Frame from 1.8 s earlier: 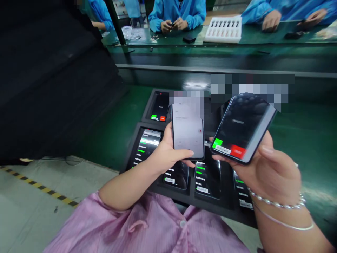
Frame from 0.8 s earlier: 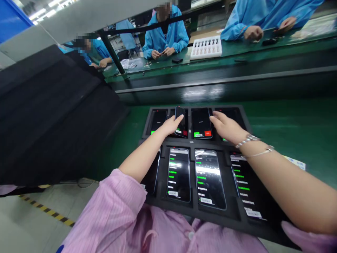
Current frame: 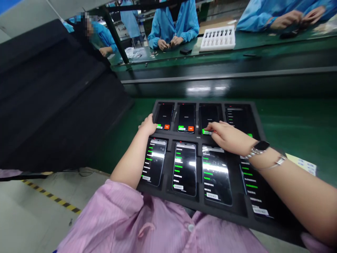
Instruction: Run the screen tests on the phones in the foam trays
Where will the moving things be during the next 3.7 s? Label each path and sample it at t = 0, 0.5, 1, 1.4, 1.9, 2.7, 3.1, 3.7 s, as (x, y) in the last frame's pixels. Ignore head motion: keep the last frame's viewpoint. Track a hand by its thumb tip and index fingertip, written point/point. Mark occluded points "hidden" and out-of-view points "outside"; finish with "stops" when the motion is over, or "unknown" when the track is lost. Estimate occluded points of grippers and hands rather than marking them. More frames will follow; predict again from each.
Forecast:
left hand: (156, 124)/(152, 113) (184, 133)/(183, 128) (183, 133)/(182, 123) (168, 122)/(160, 112) (167, 140)/(162, 121) (174, 208)/(174, 182) (174, 203)/(173, 179) (178, 201)/(174, 174)
right hand: (212, 134)/(206, 132) (253, 118)/(244, 113) (236, 123)/(228, 122) (233, 124)/(236, 122) (268, 147)/(273, 132) (224, 212)/(220, 194) (226, 213)/(222, 193) (215, 210)/(217, 186)

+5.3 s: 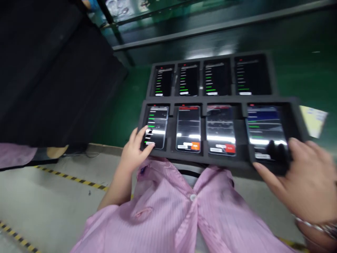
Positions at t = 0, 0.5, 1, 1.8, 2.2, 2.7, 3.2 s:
left hand: (150, 143)/(145, 128) (150, 142)/(147, 132) (150, 142)/(147, 129) (164, 155)/(159, 143) stops

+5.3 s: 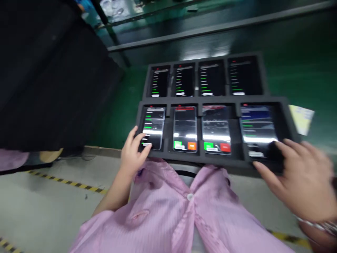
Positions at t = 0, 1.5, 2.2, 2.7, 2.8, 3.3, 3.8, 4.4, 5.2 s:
left hand: (148, 144)/(144, 135) (199, 146)/(191, 132) (152, 146)/(145, 129) (153, 141)/(146, 128) (147, 140)/(143, 129) (147, 142)/(142, 129) (141, 141)/(136, 128) (141, 141)/(136, 129) (182, 159)/(178, 142)

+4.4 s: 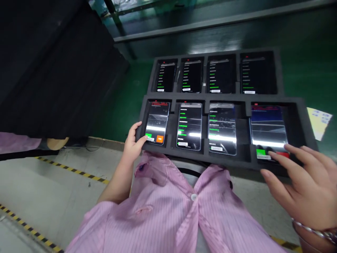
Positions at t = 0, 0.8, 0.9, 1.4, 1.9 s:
left hand: (145, 136)/(140, 123) (185, 156)/(182, 138) (185, 158)/(181, 139) (149, 144)/(146, 134) (150, 145)/(146, 132)
right hand: (258, 166)/(266, 154) (215, 165)/(225, 143) (213, 165)/(225, 141) (215, 167)/(237, 139) (256, 171)/(279, 150)

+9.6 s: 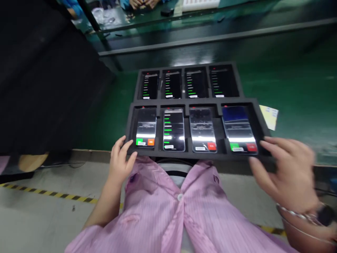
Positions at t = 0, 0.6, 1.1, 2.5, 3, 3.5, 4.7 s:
left hand: (136, 151)/(134, 140) (143, 152)/(136, 138) (164, 145)/(161, 133) unknown
right hand: (246, 157)/(258, 140) (227, 159)/(233, 146) (203, 149)/(203, 141) (208, 151)/(212, 156) (203, 149)/(205, 147) (213, 152)/(214, 142) (202, 147)/(208, 136)

